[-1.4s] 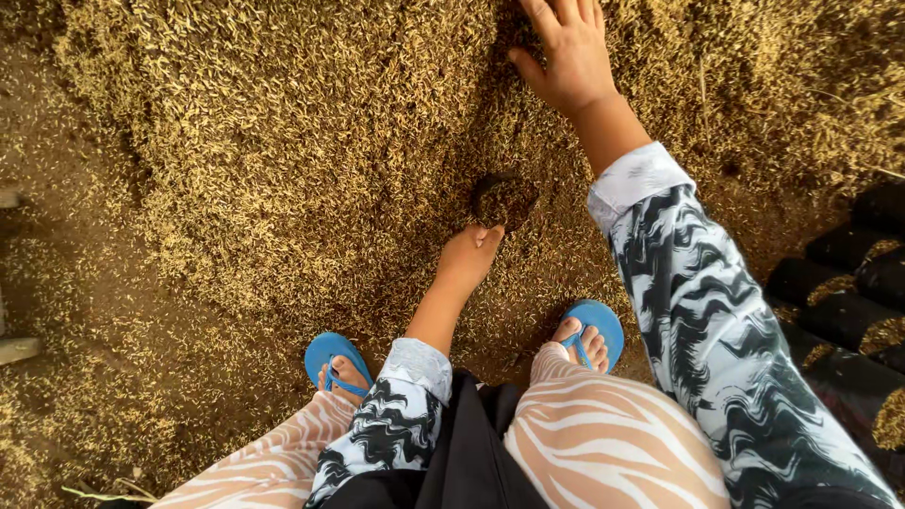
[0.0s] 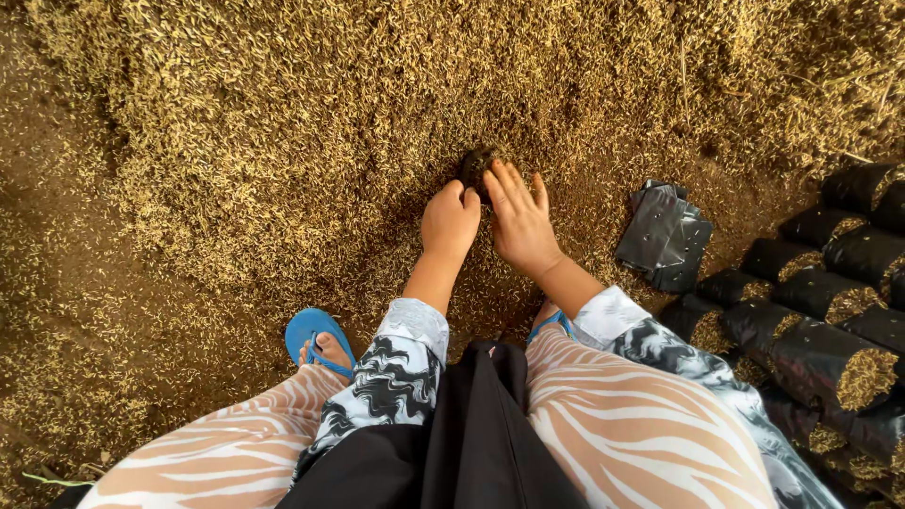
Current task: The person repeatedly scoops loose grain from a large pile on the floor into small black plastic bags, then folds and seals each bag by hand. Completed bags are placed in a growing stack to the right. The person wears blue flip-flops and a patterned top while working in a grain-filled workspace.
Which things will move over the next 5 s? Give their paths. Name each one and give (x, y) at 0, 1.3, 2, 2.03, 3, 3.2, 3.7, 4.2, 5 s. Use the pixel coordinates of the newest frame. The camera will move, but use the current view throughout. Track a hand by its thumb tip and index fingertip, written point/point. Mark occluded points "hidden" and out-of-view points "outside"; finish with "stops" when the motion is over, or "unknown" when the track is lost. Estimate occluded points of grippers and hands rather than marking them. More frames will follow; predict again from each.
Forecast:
left hand: (471, 191)/(464, 204) (470, 187)/(463, 198) (468, 192)/(457, 195) (470, 190)/(458, 191) (475, 164)/(472, 160) (470, 176)/(461, 179) (473, 190)/(465, 198) (466, 194)/(459, 199) (479, 166)/(466, 165)
right hand: (503, 216)/(490, 172) (513, 176)/(503, 157) (505, 218)/(486, 184) (508, 210)/(491, 180) (526, 204)/(529, 180) (536, 203)/(528, 193) (516, 182)/(508, 165) (491, 239)/(479, 191) (485, 229)/(498, 175)

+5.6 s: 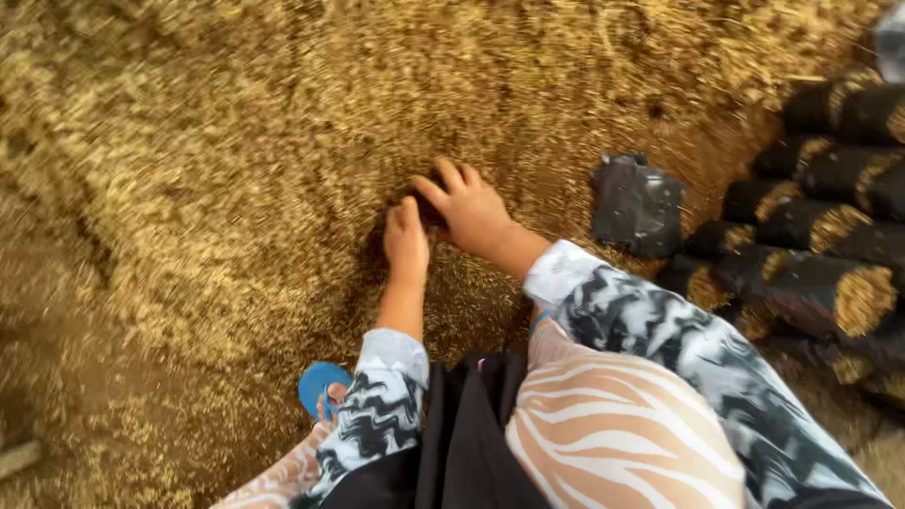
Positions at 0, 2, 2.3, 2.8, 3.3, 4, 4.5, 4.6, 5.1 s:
small black plastic bag: (629, 202) (629, 202) (629, 202) (610, 183) (512, 183) (378, 223) (298, 242) (293, 245) (373, 261)
left hand: (408, 193)/(412, 206) (659, 207)/(667, 212) (594, 206)/(597, 209) (564, 206)/(561, 209) (501, 190)/(503, 200) (373, 261)/(380, 253) (318, 278)/(334, 271) (316, 281)/(330, 272) (347, 296)/(346, 290)

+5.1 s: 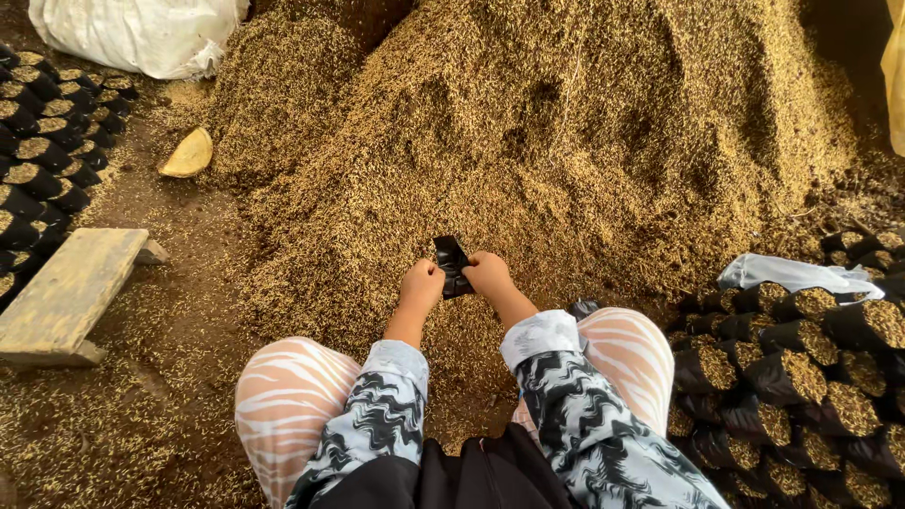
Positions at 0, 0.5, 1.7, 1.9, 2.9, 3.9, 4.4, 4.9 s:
small black plastic bag: (452, 266) (450, 294) (453, 271) (449, 258) (440, 252) (462, 255) stops
left hand: (442, 268)/(437, 271) (443, 284)/(442, 281) (444, 270)/(443, 272) (440, 259)/(438, 262) (439, 257)/(437, 256) (455, 266)/(453, 263) (437, 262)/(437, 262) (434, 267)/(432, 264)
right hand: (463, 271)/(465, 268) (463, 287)/(463, 283) (465, 268)/(464, 263) (464, 247)/(470, 248) (448, 254)/(450, 263) (467, 254)/(468, 258) (473, 248)/(474, 250) (476, 257)/(478, 251)

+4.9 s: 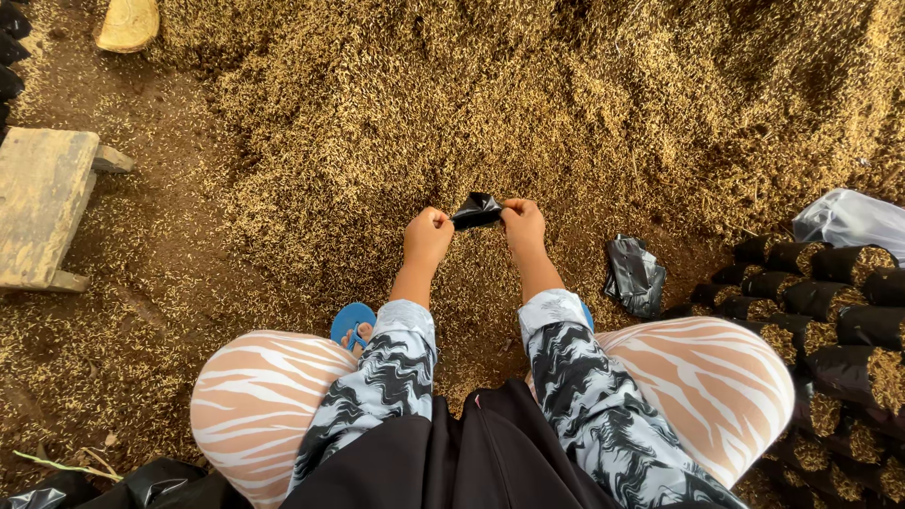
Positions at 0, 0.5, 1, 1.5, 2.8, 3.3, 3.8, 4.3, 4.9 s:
small black plastic bag: (477, 212) (465, 225) (472, 223) (488, 224) (466, 211) (489, 222) (497, 212) (488, 228) (479, 225)
left hand: (450, 224)/(448, 221) (458, 227)/(451, 218) (451, 221)/(447, 218) (473, 224)/(461, 232) (445, 210)/(441, 219) (466, 216)/(467, 211) (460, 197)/(458, 214) (460, 204)/(455, 213) (460, 212)/(458, 201)
right hand: (500, 212)/(502, 203) (476, 226)/(493, 213) (494, 231)/(501, 217) (504, 233)/(507, 223) (471, 224)/(480, 226) (508, 193)/(496, 203) (477, 228)/(484, 236) (477, 259)/(478, 253) (504, 208)/(484, 216)

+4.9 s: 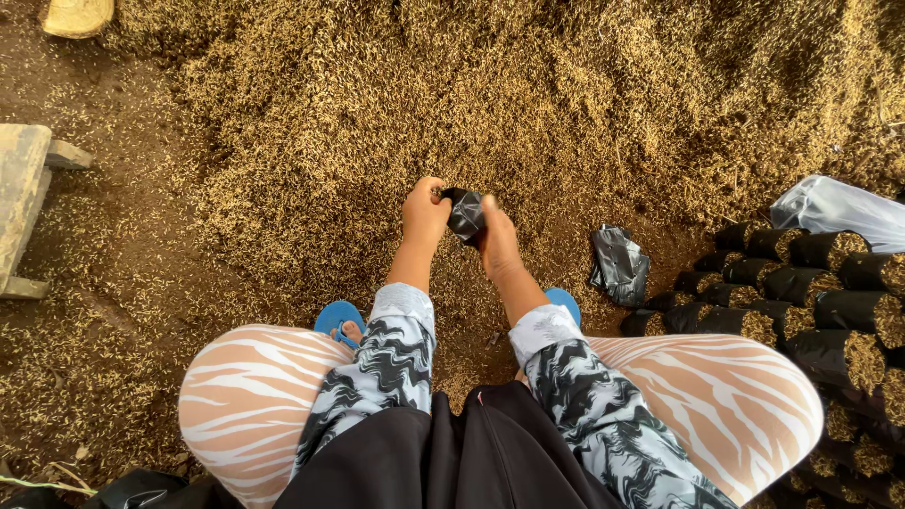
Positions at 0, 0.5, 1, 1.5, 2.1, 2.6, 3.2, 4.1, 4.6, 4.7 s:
left hand: (445, 200)/(442, 189) (479, 218)/(462, 199) (442, 207)/(438, 206) (457, 202)/(451, 203) (455, 195)/(449, 198) (457, 194)/(451, 194) (453, 194)/(450, 193) (469, 197)/(470, 201) (459, 205)/(452, 202) (459, 206)/(453, 202)
right hand: (490, 195)/(470, 203) (514, 174)/(463, 187) (486, 156)/(482, 154) (494, 175)/(491, 158) (476, 207)/(476, 179) (501, 171)/(500, 170) (498, 196)/(496, 185) (486, 203)/(487, 188) (495, 203)/(497, 197) (493, 202)/(496, 196)

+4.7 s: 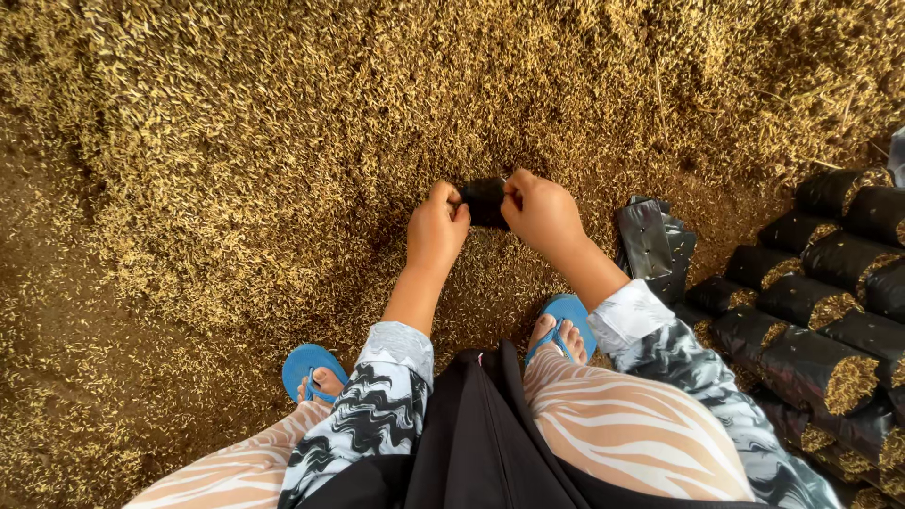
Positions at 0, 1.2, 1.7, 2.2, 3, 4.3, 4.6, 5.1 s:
small black plastic bag: (484, 202) (502, 211) (494, 210) (486, 208) (480, 188) (489, 208) (490, 197) (478, 181)
left hand: (466, 208)/(456, 205) (480, 194)/(472, 194) (483, 224)/(457, 236) (479, 226)/(467, 234) (454, 211)/(451, 226) (486, 222)/(464, 229) (463, 206)/(463, 217) (445, 189)/(440, 206)
right hand: (509, 201)/(514, 190) (515, 153)/(527, 117) (539, 155)/(541, 147) (509, 193)/(506, 181) (508, 194)/(508, 162) (509, 228)/(529, 206) (533, 194)/(529, 188) (481, 205)/(467, 198)

